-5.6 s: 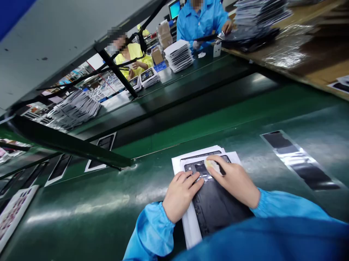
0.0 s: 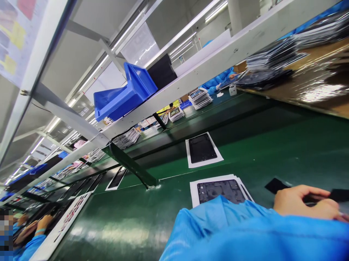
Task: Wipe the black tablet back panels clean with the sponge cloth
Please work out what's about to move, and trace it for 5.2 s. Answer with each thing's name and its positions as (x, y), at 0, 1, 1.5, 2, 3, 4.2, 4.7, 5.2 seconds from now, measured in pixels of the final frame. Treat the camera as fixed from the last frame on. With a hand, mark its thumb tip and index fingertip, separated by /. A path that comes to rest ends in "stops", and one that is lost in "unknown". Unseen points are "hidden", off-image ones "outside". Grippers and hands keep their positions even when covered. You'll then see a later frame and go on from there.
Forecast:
black film strip: hidden (268, 204) (233, 213) (220, 188) stops

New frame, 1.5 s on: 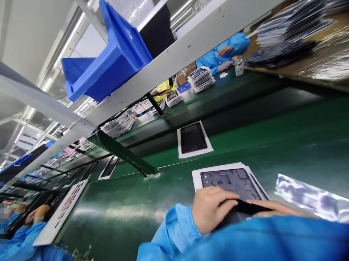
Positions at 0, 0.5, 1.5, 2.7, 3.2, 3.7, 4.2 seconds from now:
black film strip: (248, 207) (229, 179) (228, 180) stops
left hand: (239, 202)/(243, 197) (210, 177)/(215, 179) (214, 174)/(217, 174) (214, 174)/(217, 173) (214, 174)/(217, 174) stops

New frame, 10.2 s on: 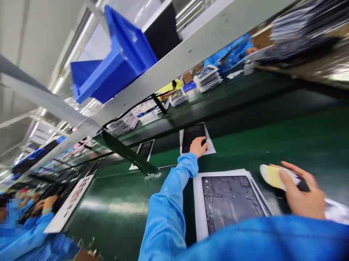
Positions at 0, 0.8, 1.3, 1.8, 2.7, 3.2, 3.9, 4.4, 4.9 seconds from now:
yellow sponge cloth with black handle: hidden (336, 257) outside outside (292, 204) (268, 183) (247, 186) stops
black film strip: hidden (336, 211) (303, 187) (306, 216) (243, 187) (232, 184) (226, 182) stops
clear plastic backing sheet: (335, 212) outside outside outside stops
left hand: (207, 144)/(206, 138) (327, 226)/(315, 192) (290, 178)/(307, 177) (305, 241)/(321, 214) (219, 182)/(222, 182) (216, 177)/(219, 177) stops

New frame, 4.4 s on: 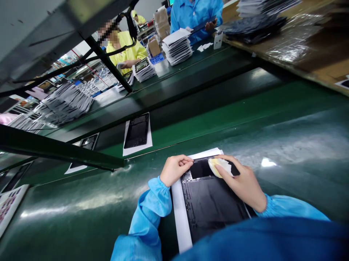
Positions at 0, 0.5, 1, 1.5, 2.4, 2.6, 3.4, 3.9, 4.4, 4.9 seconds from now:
yellow sponge cloth with black handle: (221, 167) (220, 168) (220, 168) (219, 169) (219, 169) (219, 169) (219, 168) (196, 169) (208, 169) (222, 169)
left hand: (191, 163)/(193, 163) (192, 163)/(193, 162) (192, 163)/(193, 162) (192, 164)/(194, 162) (192, 166)/(194, 163) (192, 166)/(194, 163) (188, 175)/(192, 166) (187, 185)/(193, 179) (185, 184)/(193, 179) (182, 183)/(194, 179)
right hand: (216, 165)/(214, 159) (216, 165)/(215, 159) (215, 165)/(213, 159) (215, 167)/(212, 161) (214, 167)/(212, 161) (215, 168)/(213, 161) (215, 167)/(213, 160) (193, 167)/(190, 161) (208, 165)/(205, 160) (217, 168)/(214, 162)

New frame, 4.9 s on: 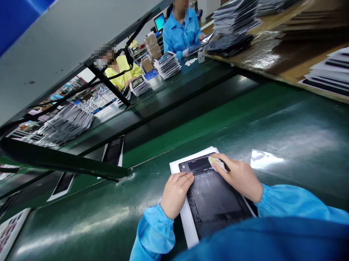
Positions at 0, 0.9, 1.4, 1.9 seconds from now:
yellow sponge cloth with black handle: (218, 164) (233, 165) (233, 180) (266, 154)
black tablet back panel on white sheet: (213, 199) (211, 191) (212, 192) (243, 168)
black film strip: (201, 165) (203, 163) (206, 162) (243, 132)
left hand: (184, 183)/(195, 178) (199, 155)/(200, 158) (199, 152)/(201, 154) (208, 159)/(207, 148)
right hand: (213, 164)/(210, 159) (229, 154)/(222, 155) (227, 168)/(217, 168) (268, 142)/(252, 144)

